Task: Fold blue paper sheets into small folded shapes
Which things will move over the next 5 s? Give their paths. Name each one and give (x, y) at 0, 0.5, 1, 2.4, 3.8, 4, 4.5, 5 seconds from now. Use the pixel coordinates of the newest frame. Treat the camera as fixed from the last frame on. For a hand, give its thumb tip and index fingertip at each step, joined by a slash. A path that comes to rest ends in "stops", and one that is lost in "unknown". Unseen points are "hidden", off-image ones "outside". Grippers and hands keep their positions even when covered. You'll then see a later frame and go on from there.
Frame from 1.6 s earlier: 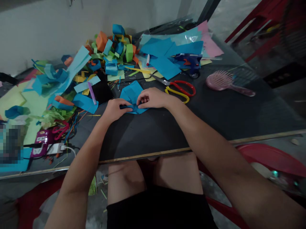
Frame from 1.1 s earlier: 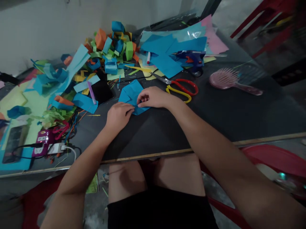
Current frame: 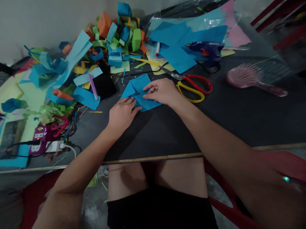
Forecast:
left hand: (140, 108)/(138, 103) (142, 110)/(138, 102) (141, 110)/(137, 101) (139, 108)/(137, 100) (143, 110)/(137, 100) (142, 110)/(137, 99) (154, 119)/(140, 109) (137, 106)/(118, 102)
right hand: (142, 98)/(143, 92) (142, 98)/(143, 93) (142, 98)/(143, 93) (143, 97)/(143, 93) (140, 90)/(144, 92) (136, 95)/(142, 91) stops

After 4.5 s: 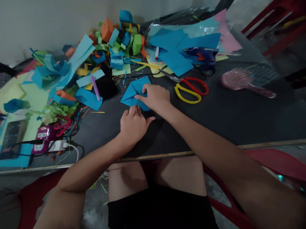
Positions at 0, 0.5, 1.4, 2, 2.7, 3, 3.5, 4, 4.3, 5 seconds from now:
left hand: (154, 118)/(141, 109) (138, 106)/(120, 102) (141, 111)/(131, 106) (135, 108)/(129, 113) (133, 108)/(128, 111) (129, 106)/(124, 107) (128, 107)/(120, 102) (128, 109)/(123, 102) (125, 111)/(119, 101) (134, 107)/(133, 99)
right hand: (136, 96)/(142, 95) (136, 96)/(143, 94) (136, 96)/(143, 94) (136, 96)/(143, 95) (137, 110)/(140, 98) (138, 110)/(140, 97) (138, 110)/(139, 99) (138, 110)/(139, 98) (138, 111)/(139, 99) (137, 107)/(140, 98)

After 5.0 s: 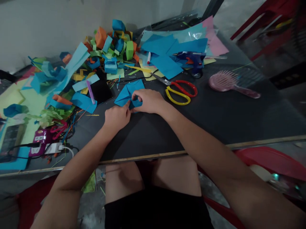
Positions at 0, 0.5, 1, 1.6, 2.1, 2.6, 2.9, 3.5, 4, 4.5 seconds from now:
right hand: (131, 110)/(133, 101) (137, 99)/(139, 98) (139, 109)/(137, 100) (140, 104)/(139, 103) (131, 100)/(131, 98) (133, 102)/(131, 100) (134, 104)/(132, 100) (133, 102)/(132, 99) (134, 102)/(131, 98) (133, 103)/(129, 92)

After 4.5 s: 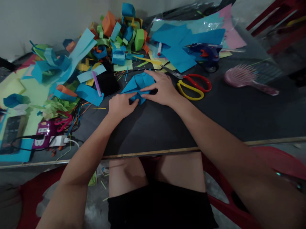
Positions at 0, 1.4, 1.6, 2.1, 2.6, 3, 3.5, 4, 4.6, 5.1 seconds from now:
left hand: (137, 100)/(134, 94) (142, 100)/(134, 94) (142, 101)/(135, 93) (141, 106)/(135, 93) (140, 101)/(135, 94) (141, 101)/(134, 94) stops
right hand: (141, 96)/(137, 84) (140, 96)/(138, 91) (139, 96)/(138, 91) (140, 95)/(138, 88) (141, 95)/(138, 83) (140, 96)/(138, 87) (138, 100)/(137, 86) (150, 87)/(157, 65) (141, 94)/(148, 65) (139, 98)/(146, 71)

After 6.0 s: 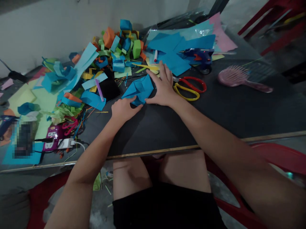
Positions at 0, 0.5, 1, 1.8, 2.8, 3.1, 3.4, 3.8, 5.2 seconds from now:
right hand: (144, 100)/(145, 71) (146, 95)/(154, 58) (148, 91)/(161, 55) (142, 104)/(143, 68) (141, 104)/(145, 66) (142, 101)/(148, 64) (142, 99)/(152, 61) (145, 96)/(156, 60) (141, 103)/(140, 95)

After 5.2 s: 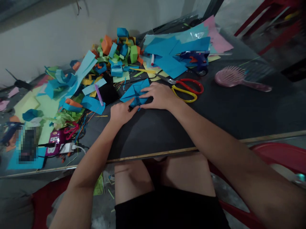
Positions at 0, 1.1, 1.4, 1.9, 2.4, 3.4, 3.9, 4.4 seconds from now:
folded blue paper: (137, 94) (138, 101) (138, 102) (141, 108) (141, 109) (136, 104) stops
left hand: (137, 106)/(133, 99) (131, 104)/(135, 99) (129, 105)/(135, 101) (127, 107)/(131, 111) (137, 110)/(132, 101) (130, 96)/(126, 97) (130, 95)/(126, 95) (129, 95)/(125, 94)
right hand: (139, 107)/(138, 99) (141, 101)/(136, 100) (139, 104)/(136, 101) (142, 98)/(139, 91) (140, 107)/(136, 88) (136, 96)/(138, 91) (136, 95)/(138, 96) unknown

